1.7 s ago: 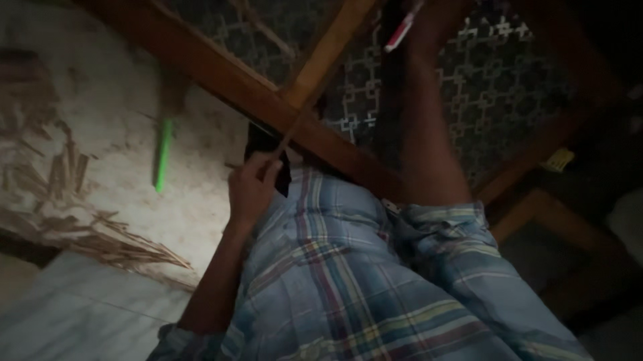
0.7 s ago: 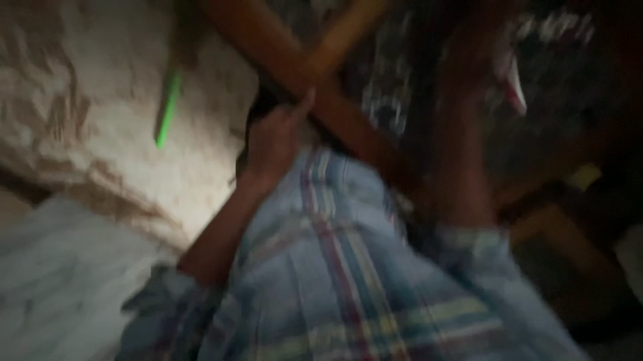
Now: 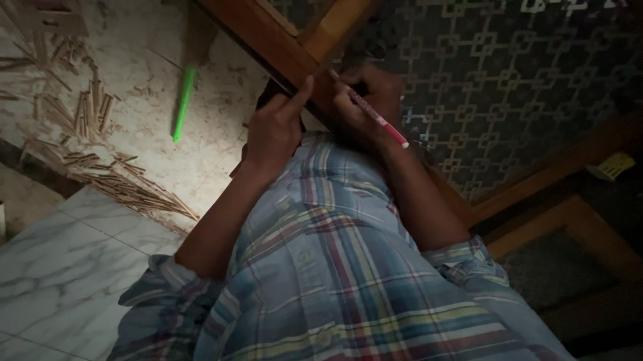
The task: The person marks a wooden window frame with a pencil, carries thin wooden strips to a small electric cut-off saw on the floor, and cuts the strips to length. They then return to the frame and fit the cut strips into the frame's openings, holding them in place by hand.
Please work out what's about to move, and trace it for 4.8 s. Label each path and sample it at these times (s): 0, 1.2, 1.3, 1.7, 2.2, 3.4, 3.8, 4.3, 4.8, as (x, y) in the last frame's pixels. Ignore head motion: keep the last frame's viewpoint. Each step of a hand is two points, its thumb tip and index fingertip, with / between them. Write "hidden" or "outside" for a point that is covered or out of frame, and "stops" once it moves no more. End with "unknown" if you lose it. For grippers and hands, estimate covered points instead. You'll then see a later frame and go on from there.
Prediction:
red and white pen: (370, 110) (364, 109) (366, 110) (367, 108) (386, 101) (356, 189) (398, 145) (364, 75) (410, 34)
dark thin wooden strip: (337, 48) (333, 47) (334, 48) (333, 48) (329, 44) (444, 90) (448, 37) outside outside
left hand: (294, 109)/(311, 77) (291, 106)/(307, 75) (291, 106)/(308, 75) (293, 105)/(309, 75) (286, 105)/(301, 73) outside/(524, 9) outside outside outside
right hand: (340, 86)/(346, 81) (333, 84)/(338, 81) (333, 84)/(338, 81) (337, 84)/(343, 80) (362, 65)/(365, 65) (388, 144)/(398, 144) (424, 124)/(437, 119) (353, 7)/(360, 5) outside

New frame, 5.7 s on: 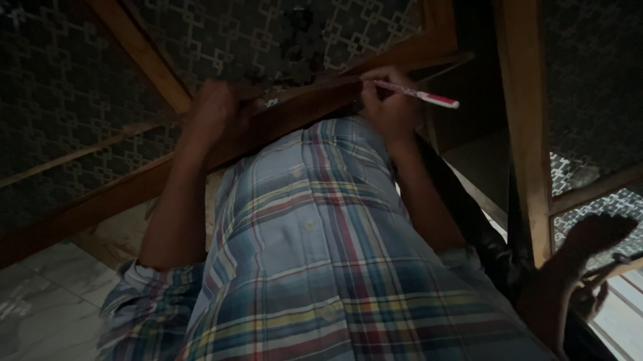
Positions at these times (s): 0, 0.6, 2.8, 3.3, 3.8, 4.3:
red and white pen: (412, 93) (444, 107) (475, 101) (463, 95) (465, 67) (455, 81)
dark thin wooden strip: (327, 84) (309, 79) (362, 106) (370, 99) (354, 85) (313, 58)
left hand: (255, 104)/(261, 91) (217, 99)/(230, 84) unknown
right hand: (365, 82)/(364, 80) (413, 62)/(410, 50) (440, 48)/(450, 64) (433, 49)/(450, 62) (433, 19)/(447, 38) (400, 19)/(417, 19)

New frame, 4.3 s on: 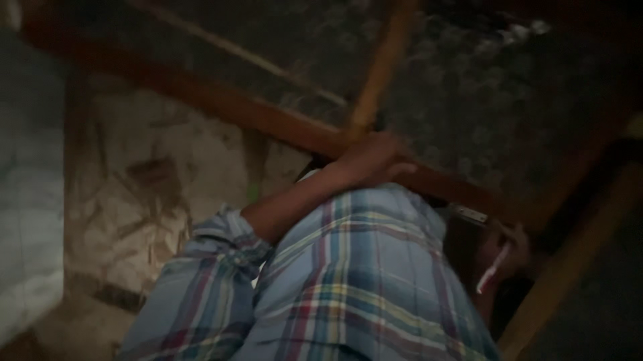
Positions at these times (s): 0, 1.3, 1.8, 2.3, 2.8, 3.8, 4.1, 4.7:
red and white pen: (494, 267) (339, 99) (436, 173) (443, 239) (423, 286) (437, 292) (430, 281) (438, 276)
dark thin wooden strip: (422, 183) (388, 147) stops
pale thin wooden strip: (236, 50) (270, 46) (292, 71) (383, 105) (441, 150) (468, 173) (484, 164) (481, 147)
left hand: (411, 170)/(409, 160) (319, 148)/(321, 141) (261, 88)/(270, 66) (383, 105)/(410, 90) (486, 155)/(481, 161) (521, 182)/(510, 183) (535, 160)/(522, 160) (538, 145)/(523, 146)
right hand: (493, 217)/(498, 223) (330, 82)/(334, 87) (418, 143)/(414, 145) (438, 215)/(444, 209) (434, 262)/(428, 253) (438, 268)/(439, 254) (438, 254)/(441, 251) (443, 246)/(447, 245)

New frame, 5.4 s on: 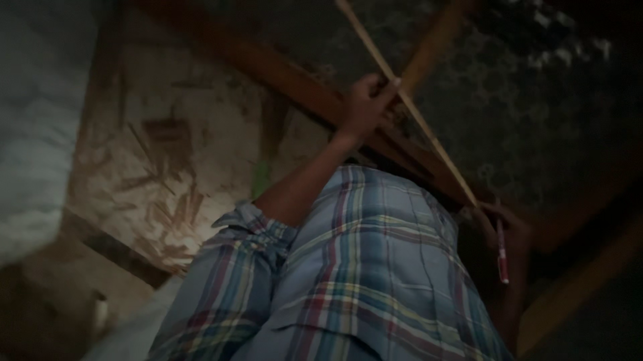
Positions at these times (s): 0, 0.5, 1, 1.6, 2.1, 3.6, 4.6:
red and white pen: (501, 246) (499, 245) (456, 280) (459, 280) (465, 284) (533, 276) (534, 273)
pale thin wooden strip: (410, 105) (439, 90) (563, 187) (551, 180) (560, 180) (568, 176) (562, 169)
left hand: (400, 81)/(398, 93) (443, 79)/(436, 91) (616, 173)/(618, 158) (595, 156)/(602, 138) (593, 158)/outside (580, 157)/(611, 125) (572, 157)/(594, 121)
right hand: (476, 215)/(481, 207) (488, 216)/(494, 212) (475, 256)/(479, 257) (480, 254)/(484, 255) (480, 254)/(484, 257) (527, 237)/(527, 231) (523, 235)/(519, 228)

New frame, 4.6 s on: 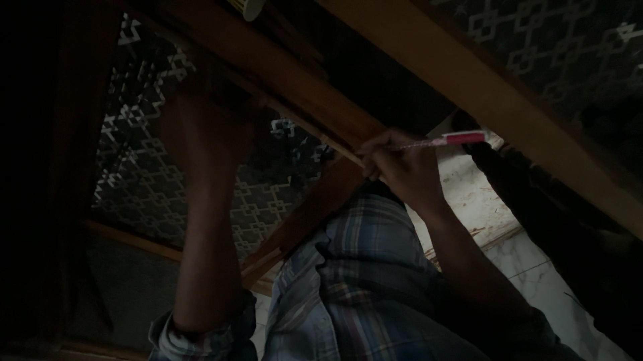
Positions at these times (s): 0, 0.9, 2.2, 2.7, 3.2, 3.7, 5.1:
red and white pen: (437, 141) (413, 79) hidden outside outside outside (359, 140)
pale thin wooden strip: (281, 108) (306, 113) (318, 117) (290, 102) (287, 99) (292, 104) (194, 110)
left hand: (263, 101)/(212, 77) (253, 96)/(245, 101) (272, 93)/(253, 93) (263, 94)/(255, 105) (268, 95)/(251, 97) (271, 102)/(254, 103) (249, 240)/(249, 237)
right hand: (374, 149)/(364, 152) (322, 92)/(319, 88) unknown

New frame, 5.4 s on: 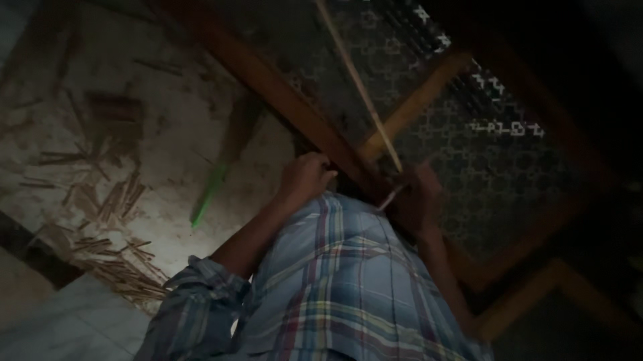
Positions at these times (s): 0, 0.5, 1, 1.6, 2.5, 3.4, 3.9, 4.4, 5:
red and white pen: (397, 191) (382, 181) (382, 171) (170, 142) outside outside outside outside outside
dark thin wooden strip: (347, 156) (347, 156) (304, 106) (70, 204) outside outside outside outside outside
pale thin wooden strip: (357, 80) (334, 78) (271, 81) (58, 195) outside outside outside outside outside
left hand: (335, 172)/(327, 164) (335, 159)/(327, 152) (318, 142)/(320, 125) (143, 168)/(149, 158) outside outside outside outside outside
right hand: (399, 181)/(406, 178) (382, 169)/(389, 164) (372, 163)/(384, 166) (162, 129)/(174, 144) outside outside outside outside outside

